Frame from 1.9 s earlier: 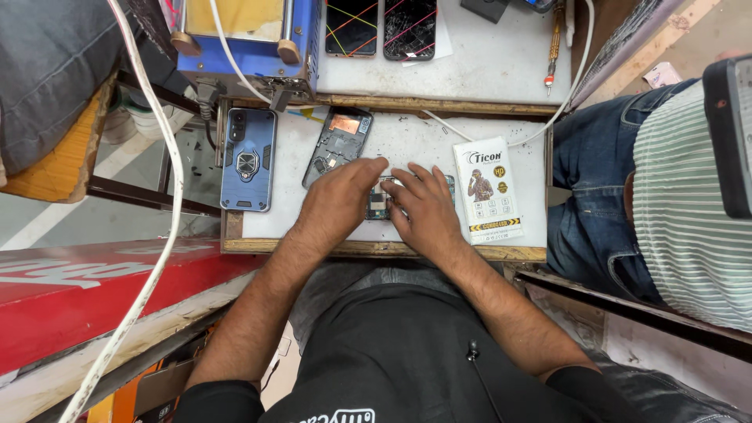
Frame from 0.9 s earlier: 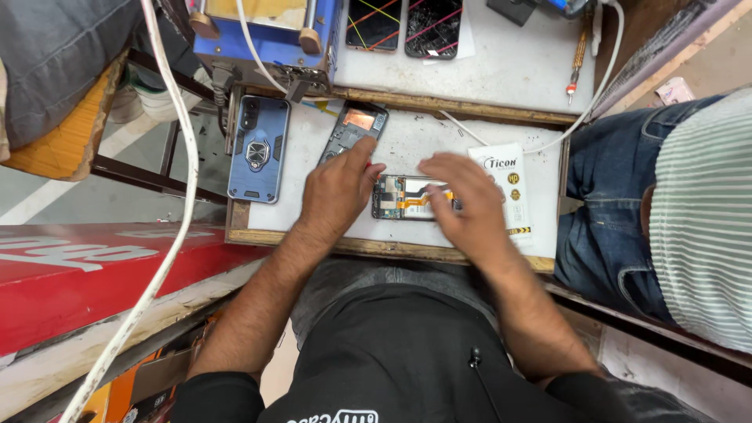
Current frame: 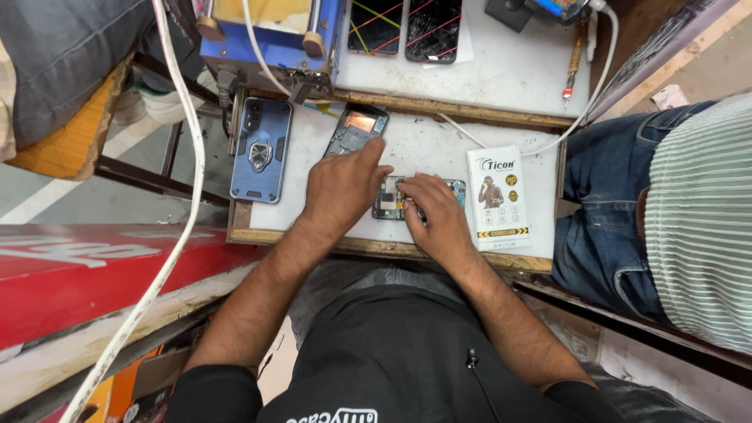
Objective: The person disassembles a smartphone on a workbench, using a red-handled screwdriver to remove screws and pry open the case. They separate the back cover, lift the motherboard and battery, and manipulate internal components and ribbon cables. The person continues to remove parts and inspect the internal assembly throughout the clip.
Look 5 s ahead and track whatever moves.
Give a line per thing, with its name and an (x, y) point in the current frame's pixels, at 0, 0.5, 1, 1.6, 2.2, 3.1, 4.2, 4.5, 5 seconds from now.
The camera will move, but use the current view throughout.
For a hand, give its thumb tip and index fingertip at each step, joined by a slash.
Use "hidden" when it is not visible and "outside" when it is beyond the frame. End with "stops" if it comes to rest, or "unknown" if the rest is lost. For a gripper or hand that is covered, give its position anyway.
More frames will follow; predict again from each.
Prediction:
red-handled screwdriver: hidden hidden hidden hidden (313, 165) (317, 161) (358, 190) (359, 191) (366, 191)
left hand: (383, 173)/(375, 150) (386, 168)/(375, 147) (381, 161)/(379, 130) (377, 167)/(387, 142) (326, 165)/(305, 142) (330, 161)/(307, 138) (368, 193)/(358, 168) (370, 194)/(358, 170) (374, 193)/(372, 166)
right hand: (408, 206)/(402, 187) (408, 205)/(403, 188) (398, 189)/(397, 169) (384, 185)/(385, 168) (386, 182)/(382, 172) (353, 155)/(357, 144) (436, 162)/(421, 154) (432, 199)/(424, 180) (419, 221)/(424, 183)

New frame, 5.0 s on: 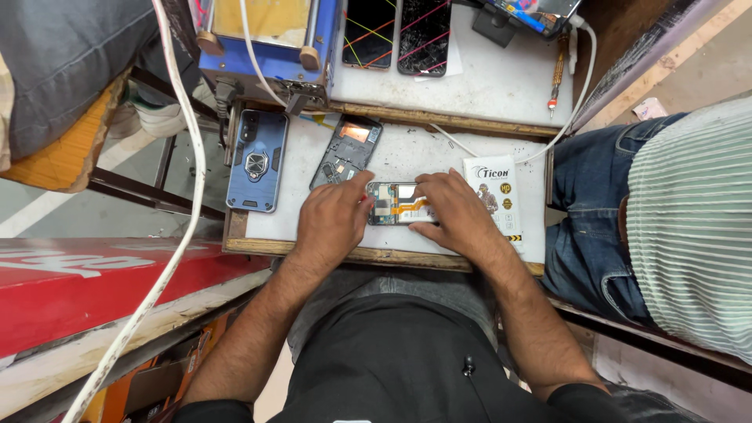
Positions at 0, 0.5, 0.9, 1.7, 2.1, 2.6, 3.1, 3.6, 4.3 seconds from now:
opened smartphone body: (411, 203) (409, 191) stops
red-handled screwdriver: (363, 199) (357, 182) (359, 184) hidden hidden hidden hidden hidden (356, 179)
left hand: (371, 201)/(369, 174) (369, 190)/(356, 155) (370, 188)/(359, 160) (371, 191)/(377, 171) (370, 192)/(381, 172) (373, 194)/(384, 173) (373, 189)/(387, 165) (376, 180)/(384, 151) (366, 183)/(360, 155)
right hand: (414, 228)/(419, 192) (415, 216)/(418, 181) (413, 215)/(416, 186) (393, 220)/(391, 199) (394, 219)/(391, 200) (395, 221)/(392, 203) (394, 220)/(391, 203) (394, 209)/(389, 200) (384, 203)/(380, 189)

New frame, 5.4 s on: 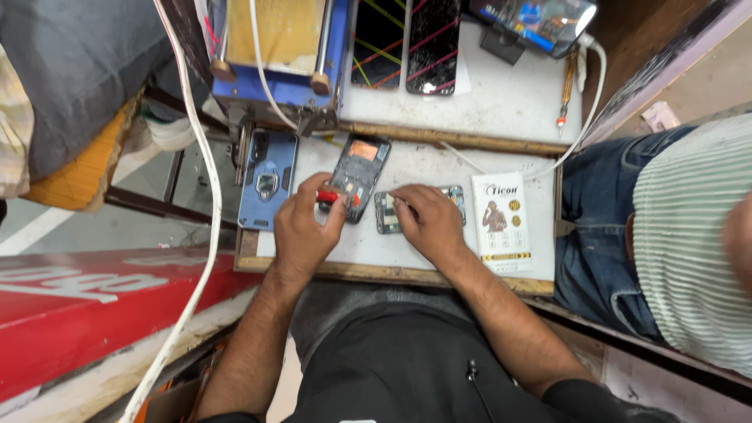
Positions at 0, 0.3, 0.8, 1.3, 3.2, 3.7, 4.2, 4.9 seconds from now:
opened smartphone body: (419, 209) (421, 207) (428, 200) (432, 205) stops
red-handled screwdriver: (334, 197) (354, 197) (357, 201) (373, 205) hidden hidden hidden (342, 201)
left hand: (343, 200)/(326, 174) (361, 203)/(354, 172) (364, 205)/(352, 173) (379, 208)/(375, 179) (396, 214)/(398, 196) (392, 211)/(399, 195) (385, 212)/(405, 198) (354, 201)/(339, 177)
right hand: (399, 202)/(396, 194) (391, 214)/(387, 194) (404, 221)/(411, 179) (421, 222)/(415, 210) unknown

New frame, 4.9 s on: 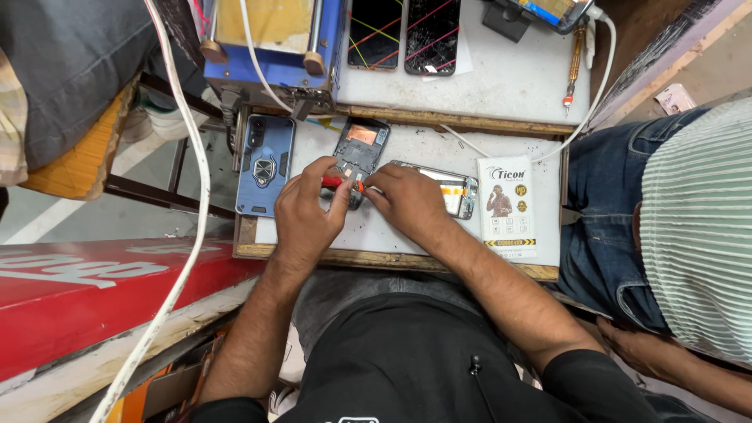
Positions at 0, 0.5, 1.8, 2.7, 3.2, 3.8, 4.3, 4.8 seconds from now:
opened smartphone body: (431, 190) (425, 187) (430, 191) (433, 191) (433, 192) (432, 190) (416, 192) (418, 183)
red-handled screwdriver: (337, 183) (312, 176) (407, 157) hidden hidden (400, 165) (371, 183) (392, 176)
left hand: (350, 184)/(332, 158) (320, 177)/(288, 139) (395, 175)/(391, 162) (396, 180)/(392, 161) (402, 183)/(397, 162) (395, 175)/(388, 170) (405, 217)/(389, 141) (432, 204)/(405, 133)
right hand: (368, 195)/(369, 183) (407, 172)/(402, 164) (420, 216)/(426, 185) (422, 216)/(427, 187) (422, 216)/(427, 187) (422, 216)/(433, 192) (420, 218)/(442, 185) (447, 197)/(439, 174)

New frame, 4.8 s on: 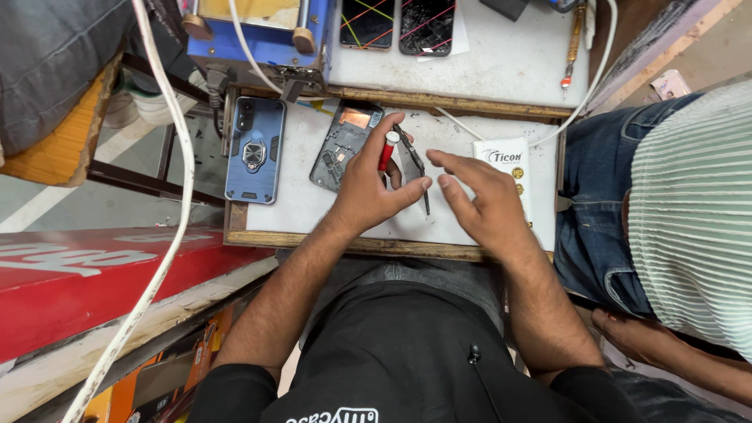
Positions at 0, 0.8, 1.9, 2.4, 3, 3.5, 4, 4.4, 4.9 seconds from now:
opened smartphone body: (412, 165) (433, 172) (425, 191) (404, 185) (390, 197) (404, 199) (411, 172) stops
red-handled screwdriver: (385, 157) (411, 173) (407, 194) (381, 197) (353, 209) (351, 183) (329, 172) (313, 164) (295, 155)
small black plastic board cover: hidden (436, 170) (428, 180) (402, 168) (335, 143) stops
left hand: (426, 186)/(399, 113) (448, 205)/(425, 129) (441, 210)/(414, 147) (423, 212)/(377, 140) (393, 224)/(360, 157) (373, 213)/(373, 145) (309, 176)/(303, 137) (313, 169)/(299, 143) (338, 160)/(334, 139)
right hand: (441, 179)/(433, 155) (456, 187)/(447, 171) (449, 193)/(437, 179) (428, 172)/(408, 164) (371, 127)/(366, 123) (428, 185)/(412, 187) (431, 182)/(425, 171) stops

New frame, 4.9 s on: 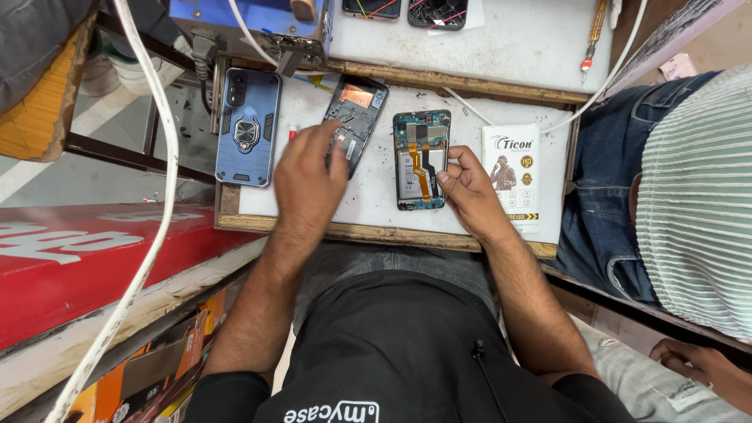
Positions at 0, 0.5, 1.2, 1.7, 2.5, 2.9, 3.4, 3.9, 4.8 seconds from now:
opened smartphone body: (421, 161) (419, 162) (420, 176) (425, 176) (420, 176) (419, 182) stops
red-handled screwdriver: (293, 137) (300, 147) (310, 162) (355, 162) (297, 159) stops
phone motherboard: (422, 129) (422, 129) (422, 129) (422, 129) (422, 129) (422, 129) (389, 168) stops
left hand: (339, 144)/(335, 121) (301, 152)/(295, 130) (310, 161)/(297, 118) (356, 161)/(347, 126) (339, 164)/(335, 146) (387, 204)/(383, 180) (397, 196)/(382, 174) stops
right hand: (441, 172)/(435, 158) (441, 171)/(435, 154) (451, 159)/(440, 142) (489, 193)/(485, 168) (413, 167)/(408, 148) (399, 161)/(385, 146) (399, 159)/(383, 143) (397, 164)/(387, 146) (400, 153)/(389, 144)

